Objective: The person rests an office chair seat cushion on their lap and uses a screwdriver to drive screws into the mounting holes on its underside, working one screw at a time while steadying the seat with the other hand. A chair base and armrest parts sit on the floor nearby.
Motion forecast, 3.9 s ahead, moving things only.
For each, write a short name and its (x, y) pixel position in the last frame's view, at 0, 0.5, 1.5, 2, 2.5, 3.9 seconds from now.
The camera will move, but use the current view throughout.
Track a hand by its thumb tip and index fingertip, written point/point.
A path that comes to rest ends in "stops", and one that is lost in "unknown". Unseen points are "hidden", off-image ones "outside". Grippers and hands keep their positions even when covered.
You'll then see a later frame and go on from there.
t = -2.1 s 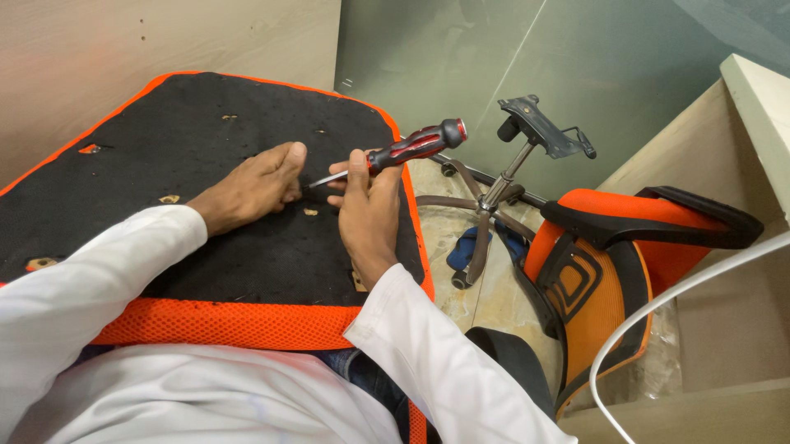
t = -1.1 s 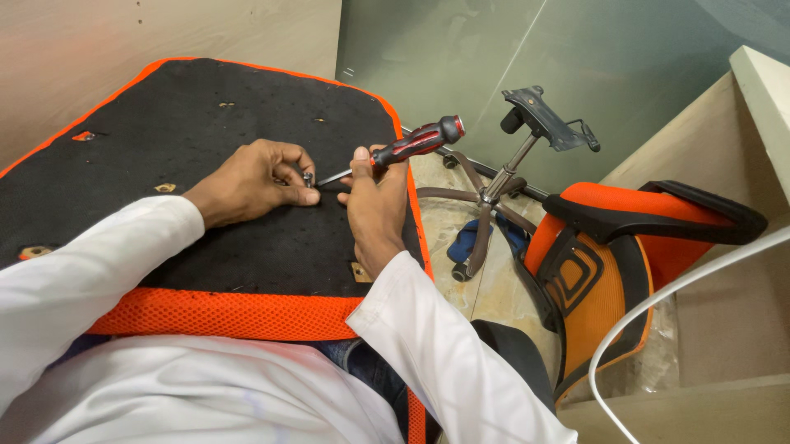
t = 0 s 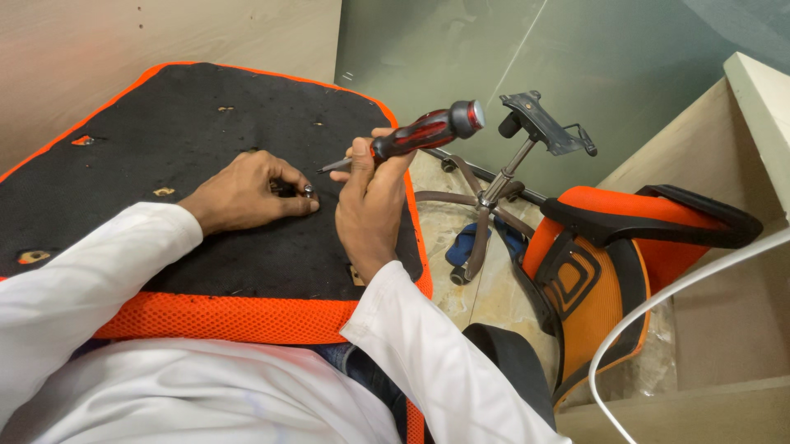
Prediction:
red and black screwdriver: (407, 138) (391, 128) (341, 120) (321, 108) (341, 102) (352, 100)
left hand: (313, 208)/(312, 202) (318, 209)/(310, 203) (310, 210)/(307, 203) (308, 201)/(314, 193) (314, 199)/(315, 196) (313, 194)/(322, 180)
right hand: (362, 139)/(376, 128) (346, 142)/(361, 132) (309, 161)/(340, 129) (306, 161)/(316, 125) (328, 139)/(339, 111) (342, 130)/(335, 109)

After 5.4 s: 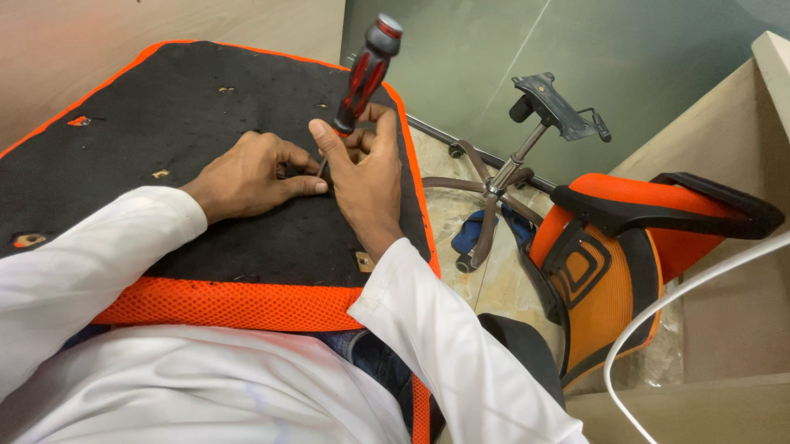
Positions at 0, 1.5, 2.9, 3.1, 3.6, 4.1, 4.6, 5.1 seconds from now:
red and black screwdriver: (355, 99) (359, 93) (339, 89) (333, 90) (351, 94) (343, 85) (351, 95) (335, 89)
right hand: (317, 126)/(352, 118) (349, 117)/(347, 102) (329, 129)/(334, 104) (314, 133)/(338, 114) (345, 121)/(335, 103) (348, 121)/(338, 101) (327, 122)/(335, 102) (320, 125)/(333, 103)

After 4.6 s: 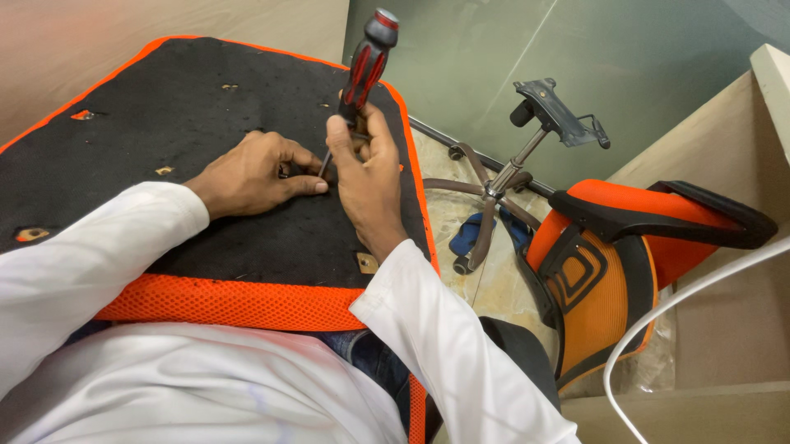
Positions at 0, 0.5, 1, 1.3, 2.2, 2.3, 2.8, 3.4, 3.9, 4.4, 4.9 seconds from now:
red and black screwdriver: (355, 94) (340, 87) (347, 86) (352, 94) (346, 88) (343, 86) (351, 88) (341, 85) (340, 85) (338, 92) (335, 81)
right hand: (332, 120)/(339, 100) (325, 123)/(338, 101) (342, 119)/(331, 97) (323, 126)/(346, 112) (322, 126)/(340, 113) (334, 118)/(335, 102) (350, 118)/(336, 95) (337, 118)/(327, 94) (332, 119)/(332, 105) (312, 129)/(340, 113) (332, 125)/(337, 100)

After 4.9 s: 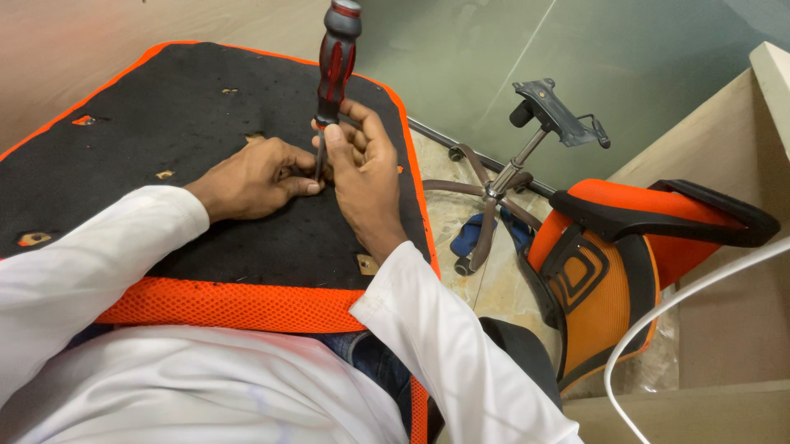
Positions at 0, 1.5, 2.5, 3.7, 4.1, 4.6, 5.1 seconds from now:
red and black screwdriver: (332, 84) (337, 84) (340, 88) (345, 95) (352, 91) (352, 92) (333, 91)
right hand: (330, 128)/(334, 102) (338, 124)/(331, 97) (328, 123)/(338, 106) (311, 132)/(342, 108) (340, 119)/(334, 98) (339, 116)/(332, 101) (308, 127)/(335, 119)

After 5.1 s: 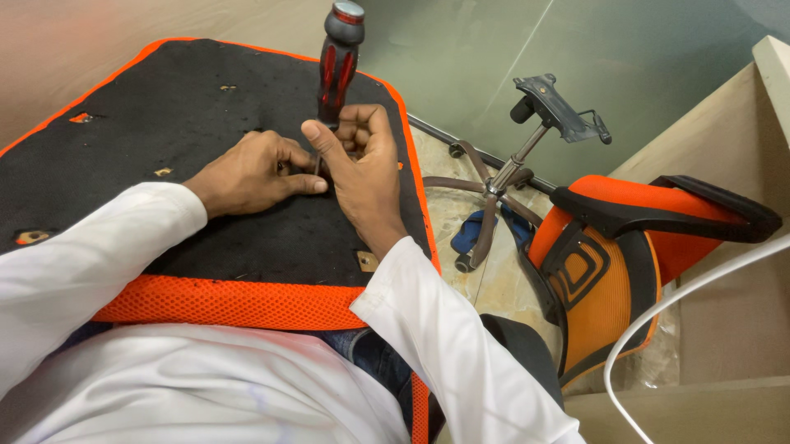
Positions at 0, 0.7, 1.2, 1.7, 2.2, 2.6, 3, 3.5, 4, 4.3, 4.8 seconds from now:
red and black screwdriver: (333, 89) (350, 84) (333, 87) (346, 80) (320, 84) (334, 83) (316, 84) (330, 79) (333, 82) stops
left hand: (324, 189)/(313, 190) (320, 181)/(324, 179) (320, 185)/(317, 185) (319, 179)/(327, 175) (322, 183)/(320, 177) (319, 178)/(326, 173) (322, 183)/(318, 176) (320, 179)/(322, 169) (318, 181)/(321, 175) (319, 177)/(328, 171) (317, 179)/(320, 174)
right hand: (308, 125)/(336, 117) (347, 114)/(337, 94) (303, 120)/(336, 109) (340, 95)/(329, 75) (302, 117)/(324, 89) (341, 98)/(327, 73) (299, 115)/(318, 97) (321, 105)/(324, 77) (310, 107)/(321, 93) (324, 104)/(325, 81) (304, 111)/(324, 92)

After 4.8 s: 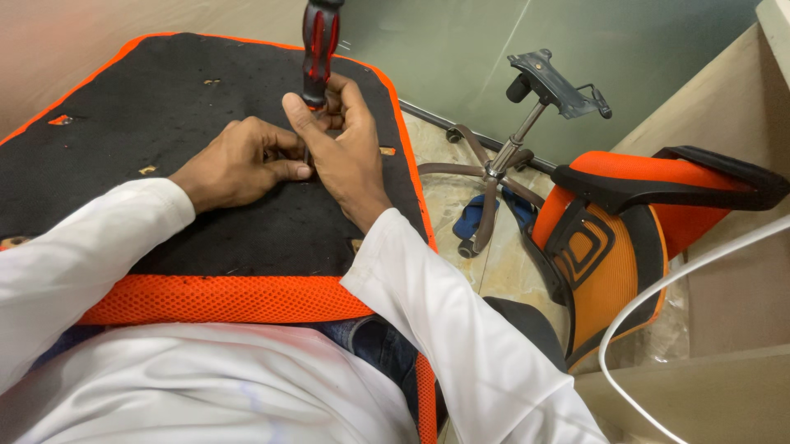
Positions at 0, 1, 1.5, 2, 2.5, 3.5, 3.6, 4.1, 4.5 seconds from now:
red and black screwdriver: (317, 70) (309, 69) (317, 69) (298, 71) (308, 70) (299, 73) (307, 72) (296, 71) (297, 74)
right hand: (286, 102)/(306, 82) (310, 91)/(302, 70) (304, 96)/(302, 79) (286, 107)/(303, 83) (306, 96)/(308, 76) (284, 108)/(305, 85) (290, 101)/(303, 80) (289, 107)/(303, 84) (306, 100)/(300, 79)

